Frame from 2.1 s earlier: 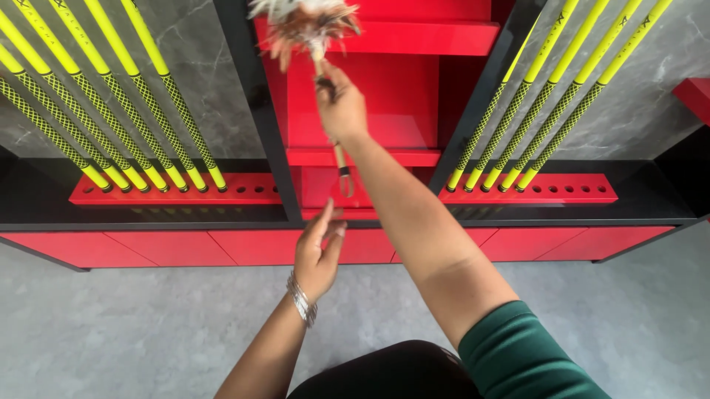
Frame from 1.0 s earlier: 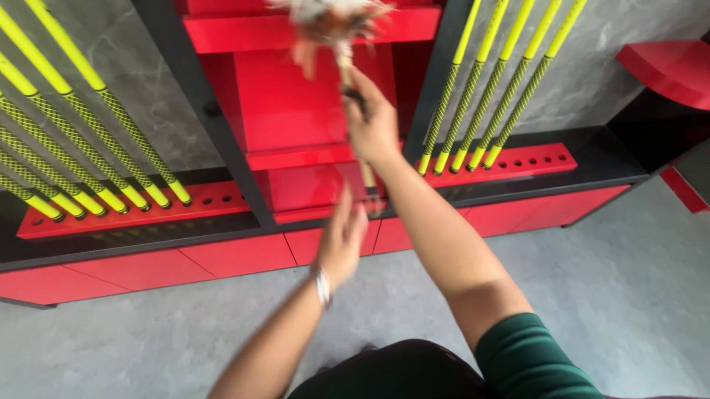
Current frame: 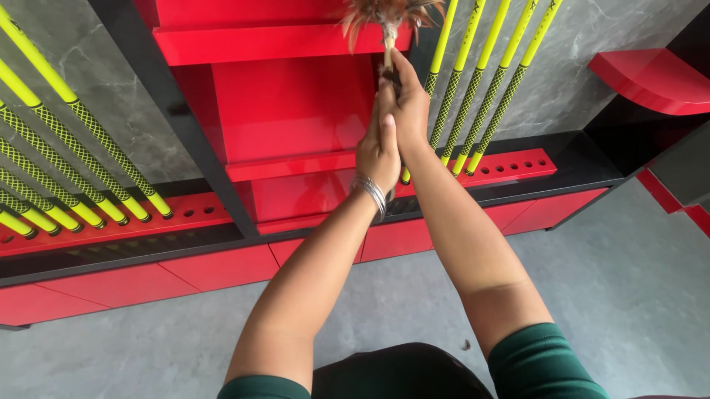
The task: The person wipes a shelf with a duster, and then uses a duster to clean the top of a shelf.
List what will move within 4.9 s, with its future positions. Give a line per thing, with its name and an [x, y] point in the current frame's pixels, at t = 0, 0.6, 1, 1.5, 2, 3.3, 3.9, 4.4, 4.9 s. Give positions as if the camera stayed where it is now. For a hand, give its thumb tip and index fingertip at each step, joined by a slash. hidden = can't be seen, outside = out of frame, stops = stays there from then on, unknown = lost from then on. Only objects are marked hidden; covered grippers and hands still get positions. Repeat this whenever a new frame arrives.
feather duster with wooden handle: [388, 13] [325, 38] [357, 26] [303, 76] [363, 129] [380, 222] [391, 203] [388, 204] [382, 222]
left hand: [388, 115]/[379, 89] [333, 130]/[328, 113] [364, 136]/[348, 109] [340, 173]/[321, 146] [368, 230]/[353, 201] [386, 324]/[375, 288] [403, 298]/[387, 267] [403, 294]/[385, 267] [389, 299]/[379, 277]
right hand: [385, 82]/[394, 50] [329, 104]/[333, 73] [353, 103]/[361, 70] [318, 147]/[317, 114] [355, 196]/[364, 164] [379, 280]/[390, 250] [390, 264]/[398, 234] [387, 262]/[393, 235] [379, 274]/[386, 249]

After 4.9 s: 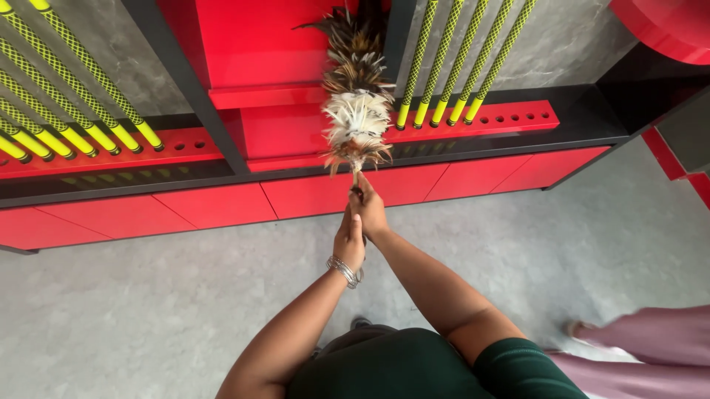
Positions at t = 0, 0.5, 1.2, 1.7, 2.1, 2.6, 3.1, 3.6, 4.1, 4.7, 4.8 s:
feather duster with wooden handle: [357, 142] [357, 144] [364, 139] [359, 139] [325, 147] [347, 116] [345, 90] [355, 65] [333, 49] [349, 45] [345, 47]
left hand: [356, 215]/[350, 197] [355, 220]/[349, 202] [366, 218]/[360, 202] [361, 247]/[358, 226] [359, 257]/[346, 233] [362, 234]/[355, 210] [369, 219]/[361, 190] [368, 214]/[356, 185] [352, 176]/[343, 161] [352, 175]/[335, 154] [352, 171]/[335, 151]
right hand: [351, 194]/[360, 172] [351, 198]/[357, 183] [365, 194]/[368, 180] [357, 196]/[363, 178] [332, 211]/[335, 190] [348, 181]/[354, 159] [346, 152]/[351, 129] [351, 131]/[358, 112] [333, 108]/[335, 91] [340, 105]/[344, 92] [337, 105]/[342, 88]

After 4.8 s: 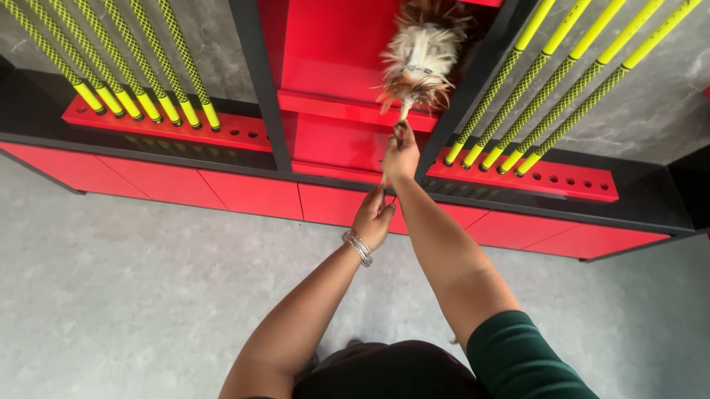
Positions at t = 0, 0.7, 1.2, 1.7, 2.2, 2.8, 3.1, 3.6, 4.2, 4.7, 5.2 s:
feather duster with wooden handle: [415, 84] [316, 72] [378, 106] [296, 108] [379, 125] [289, 165] [291, 161] [356, 158] [320, 153] [384, 137] [316, 136]
left hand: [392, 204]/[380, 181] [350, 195]/[354, 183] [342, 216]/[341, 195] [311, 223]/[314, 220] [331, 234]/[332, 226] [282, 286]/[279, 282] [286, 282]/[285, 276] [314, 263]/[313, 256] [314, 271]/[312, 266] [350, 243]/[352, 218] [342, 247]/[337, 222]
right hand: [394, 136]/[402, 121] [329, 131]/[328, 116] [350, 158]/[358, 146] [296, 171]/[298, 159] [352, 167]/[366, 154] [279, 214]/[283, 219] [282, 210]/[288, 205] [333, 196]/[336, 198] [311, 199]/[317, 182] [365, 176]/[377, 165] [323, 188]/[328, 164]

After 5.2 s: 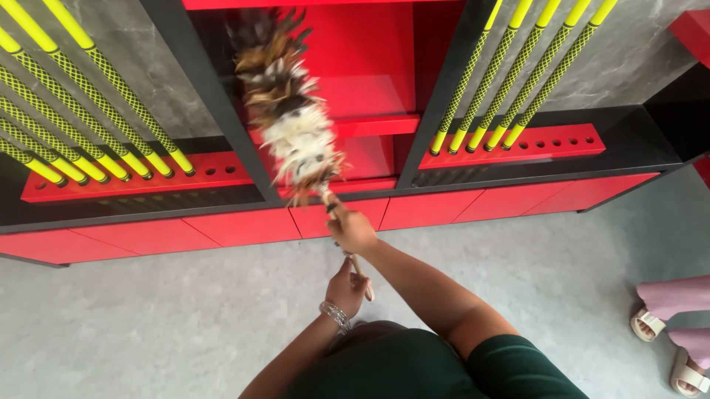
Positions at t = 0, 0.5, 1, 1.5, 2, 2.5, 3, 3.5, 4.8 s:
feather duster with wooden handle: [312, 170] [395, 113] [348, 114] [317, 126] [404, 106] [336, 132] [378, 122] [333, 131] [319, 135]
left hand: [366, 279]/[354, 252] [389, 233]/[385, 214] [366, 225]/[359, 206] [352, 242]/[339, 216] [390, 257]/[383, 225] [349, 213]/[339, 188] [361, 205]/[361, 192] [348, 216]/[340, 197] [338, 218]/[335, 202]
right hand: [332, 222]/[330, 195] [388, 184]/[398, 161] [351, 181]/[355, 159] [334, 202]/[336, 178] [391, 173]/[394, 161] [345, 196]/[342, 193] [357, 190]/[363, 174] [338, 191]/[338, 176] [330, 191]/[328, 176]

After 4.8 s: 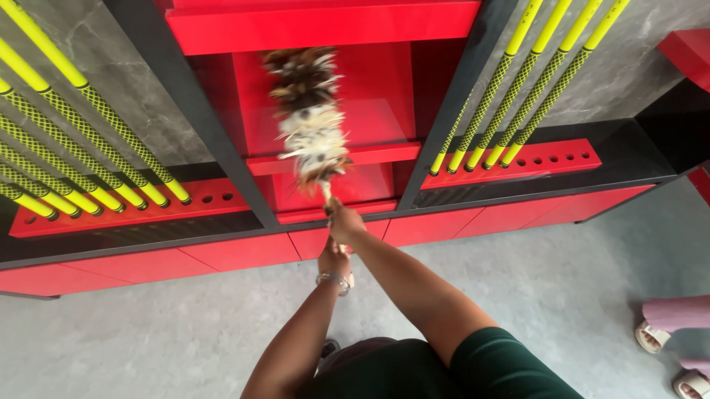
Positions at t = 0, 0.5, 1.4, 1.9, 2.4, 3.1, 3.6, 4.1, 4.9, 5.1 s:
feather duster with wooden handle: [321, 164] [329, 150] [298, 167] [380, 134] [301, 161] [363, 167] [287, 189] [367, 175] [315, 190] [343, 158]
left hand: [342, 248]/[338, 231] [337, 242]/[331, 215] [341, 256]/[330, 234] [376, 242]/[367, 214] [344, 262]/[331, 233] [364, 274]/[351, 245] [339, 288]/[325, 267] [365, 284]/[354, 257] [359, 290]/[346, 263] [370, 266]/[355, 237]
right hand: [333, 221]/[331, 204] [335, 211]/[333, 188] [325, 223]/[319, 204] [370, 192]/[370, 173] [327, 216]/[323, 193] [354, 228]/[352, 208] [310, 242]/[303, 224] [358, 235]/[357, 213] [338, 247]/[332, 223] [351, 218]/[346, 199]

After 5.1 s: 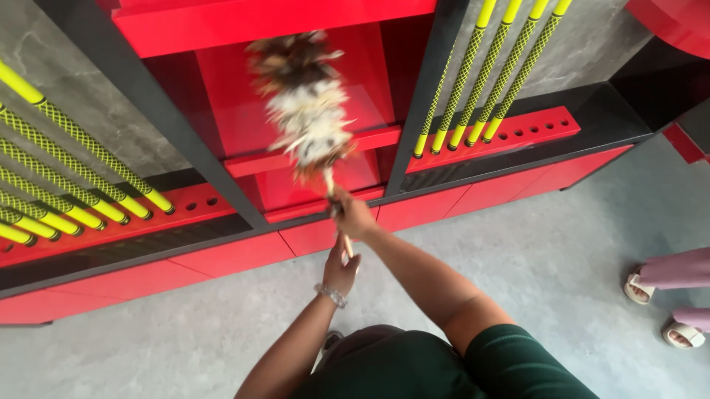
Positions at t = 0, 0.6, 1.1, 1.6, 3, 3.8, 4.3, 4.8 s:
feather duster with wooden handle: [322, 150] [342, 124] [289, 146] [353, 115] [366, 102] [349, 197] [367, 254] [412, 151]
left hand: [360, 255]/[342, 228] [365, 234]/[349, 209] [345, 240]/[327, 217] [372, 221]/[357, 193] [365, 231]/[360, 203] [382, 320]/[372, 293] [391, 387]/[382, 354] [406, 303]/[401, 265]
right hand: [336, 209]/[329, 191] [343, 183]/[340, 170] [318, 199]/[311, 179] [353, 177]/[350, 161] [361, 190]/[359, 152] [369, 286]/[363, 246] [381, 356]/[374, 308] [404, 260]/[410, 210]

